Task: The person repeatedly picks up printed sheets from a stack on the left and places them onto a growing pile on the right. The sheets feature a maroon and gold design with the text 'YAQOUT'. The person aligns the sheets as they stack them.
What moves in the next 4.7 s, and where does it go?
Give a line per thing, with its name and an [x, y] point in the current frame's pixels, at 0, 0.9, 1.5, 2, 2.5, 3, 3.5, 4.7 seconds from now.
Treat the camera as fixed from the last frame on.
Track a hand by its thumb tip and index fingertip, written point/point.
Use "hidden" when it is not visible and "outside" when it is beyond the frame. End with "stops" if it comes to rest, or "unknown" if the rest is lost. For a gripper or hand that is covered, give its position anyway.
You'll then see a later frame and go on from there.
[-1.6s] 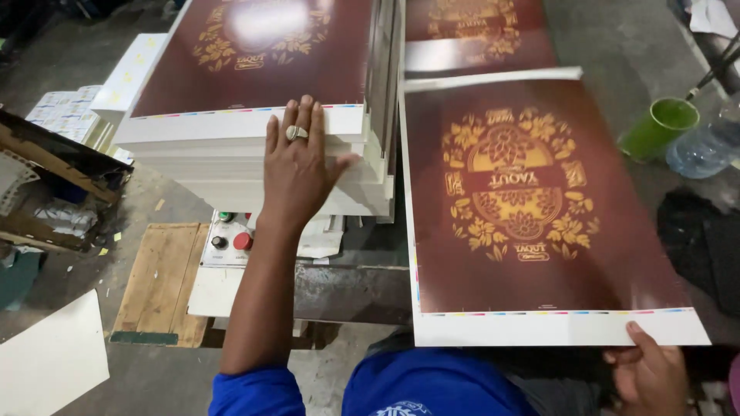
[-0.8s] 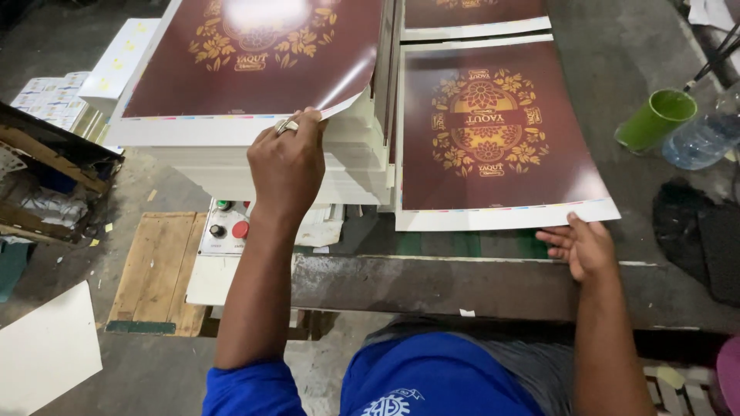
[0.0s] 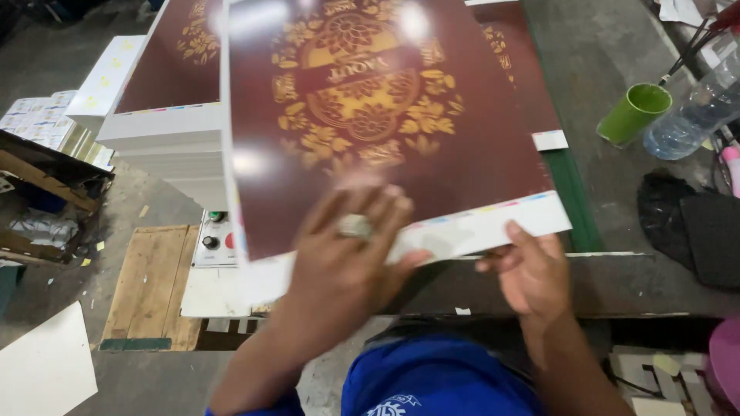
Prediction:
maroon and gold printed sheet: [364, 81] [505, 190] [469, 137] [459, 53] [459, 53] [459, 53] [459, 53] hidden
maroon and gold printed sheet: [191, 40] [239, 71] [233, 59] [323, 73] [425, 122] [519, 187] [480, 180] hidden
maroon and gold printed sheet: hidden hidden hidden [238, 47] [238, 47] [238, 47] [246, 74] [400, 91]
left hand: [423, 255]/[401, 199] [299, 126]/[295, 125] [289, 128]/[290, 130] [453, 239]/[445, 220] [361, 200]/[346, 174] [315, 134]/[304, 108] [302, 131]/[300, 120] [436, 273]/[420, 227]
right hand: [513, 225]/[503, 212] [631, 319]/[638, 304] [570, 231]/[567, 226] [490, 257]/[474, 235] [565, 259]/[570, 253] [633, 323]/[641, 314] [586, 288]/[589, 278] [532, 243]/[529, 225]

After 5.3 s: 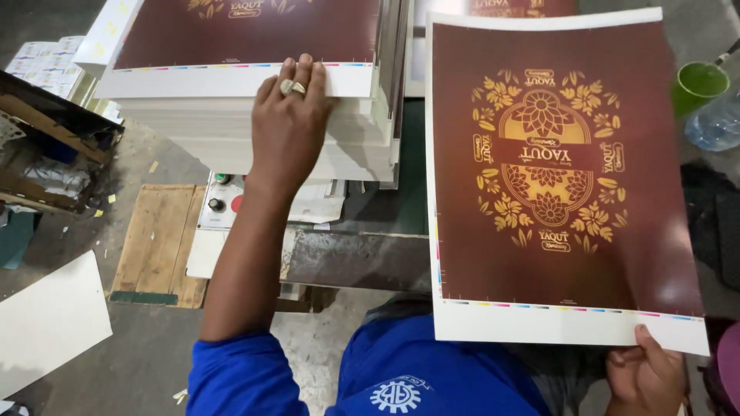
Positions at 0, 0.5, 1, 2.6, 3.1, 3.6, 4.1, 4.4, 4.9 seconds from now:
maroon and gold printed sheet: [546, 159] [508, 174] [496, 120] hidden hidden hidden hidden hidden hidden
maroon and gold printed sheet: [249, 14] [245, 37] [241, 24] [540, 155] [516, 176] [516, 149] [505, 69] [490, 20] outside
maroon and gold printed sheet: hidden hidden hidden hidden hidden [237, 41] [230, 40] outside outside
left hand: [339, 105]/[313, 62] [315, 83]/[310, 77] [311, 90]/[306, 81] [226, 194]/[211, 199] [285, 152]/[235, 130] [373, 90]/[344, 56] [311, 24]/[297, 60] [337, 85]/[319, 47] [283, 39]/[282, 41]
right hand: [639, 327]/[647, 319] [606, 310]/[612, 300] [590, 237]/[584, 228] [687, 297]/[677, 288] [638, 321]/[643, 311] [620, 298]/[628, 287] [577, 208]/[584, 200] [556, 137]/[559, 132] [535, 121]/[543, 113]

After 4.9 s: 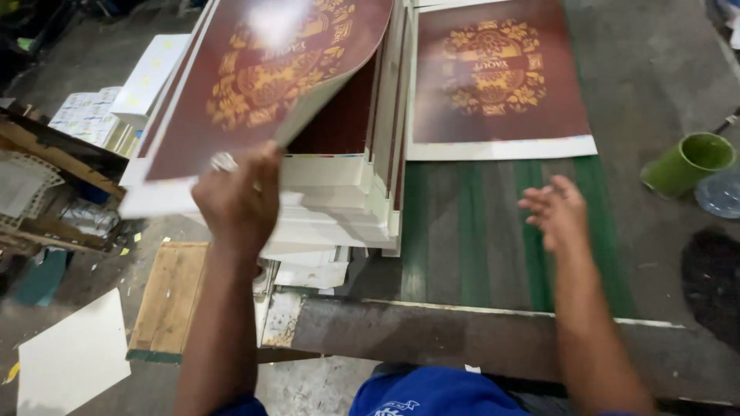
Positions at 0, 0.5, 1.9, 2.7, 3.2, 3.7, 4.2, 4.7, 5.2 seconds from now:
maroon and gold printed sheet: [275, 58] [381, 122] [491, 107] [536, 124] hidden hidden hidden hidden hidden
maroon and gold printed sheet: hidden [215, 104] [249, 80] [363, 197] [525, 242] [502, 210] [493, 169] [493, 169] hidden
maroon and gold printed sheet: hidden hidden hidden [257, 119] [257, 119] [257, 119] [257, 116] [357, 155] [478, 172]
left hand: [275, 152]/[275, 152] [450, 299]/[436, 251] [314, 184]/[316, 171] [458, 345]/[462, 305] [346, 228]/[310, 176] [330, 201]/[310, 171] [298, 183]/[295, 182] [474, 344]/[472, 304] [336, 225]/[327, 192]
right hand: [546, 189]/[556, 178] [556, 264]/[561, 225] [549, 191]/[549, 184] [509, 275]/[518, 226] [647, 381]/[666, 352] [618, 292]/[634, 268] [599, 275]/[614, 260] [496, 298]/[473, 275] [616, 341]/[621, 333]

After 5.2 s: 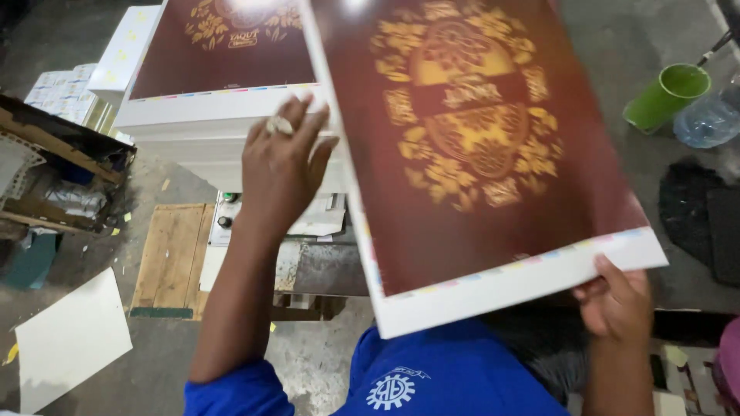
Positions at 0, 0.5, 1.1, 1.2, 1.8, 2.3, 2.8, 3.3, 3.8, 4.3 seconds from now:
maroon and gold printed sheet: [468, 104] [518, 168] [486, 92] [486, 84] [530, 43] hidden hidden hidden hidden hidden
maroon and gold printed sheet: [245, 21] [245, 21] [252, 21] [252, 16] [371, 46] [501, 119] [502, 161] [489, 112] [512, 69] [512, 69]
maroon and gold printed sheet: hidden hidden hidden hidden [211, 30] [211, 30] [260, 51] [254, 45] [351, 57] [425, 92]
left hand: [335, 143]/[324, 111] [327, 124]/[302, 94] [295, 109]/[295, 103] [292, 106]/[294, 100] [474, 238]/[466, 198] [344, 138]/[314, 86] [331, 118]/[321, 105] [311, 117]/[311, 105] [459, 231]/[463, 190] [364, 188]/[355, 151]
right hand: [600, 258]/[604, 251] [631, 303]/[637, 292] [565, 181]/[568, 174] [565, 181]/[564, 175] [491, 209]/[476, 189] [613, 278]/[618, 270] [599, 287]/[607, 272] [575, 229]/[577, 224] [482, 234]/[474, 201] [560, 244]/[565, 229]

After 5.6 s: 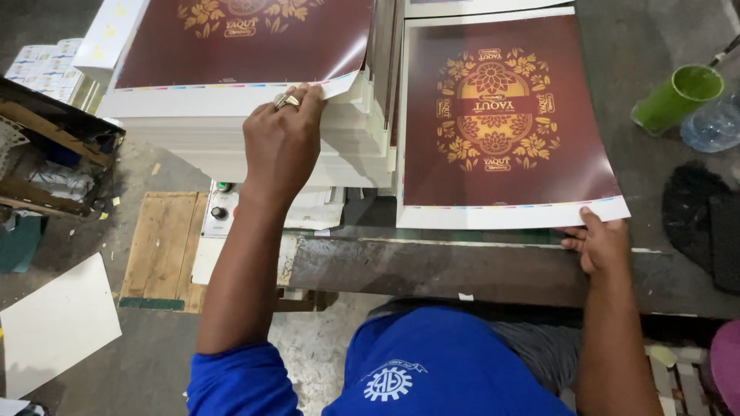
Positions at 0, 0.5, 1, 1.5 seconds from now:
maroon and gold printed sheet: [494, 110] [512, 74] [512, 74] hidden
maroon and gold printed sheet: [246, 17] [328, 36] [412, 69] [547, 134]
left hand: [307, 101]/[314, 89] [436, 194]/[437, 173] [440, 260]/[429, 206] [343, 115]/[306, 66]
right hand: [585, 210]/[585, 204] [507, 232]/[503, 206] [555, 228]/[554, 209] [649, 305]/[654, 296]

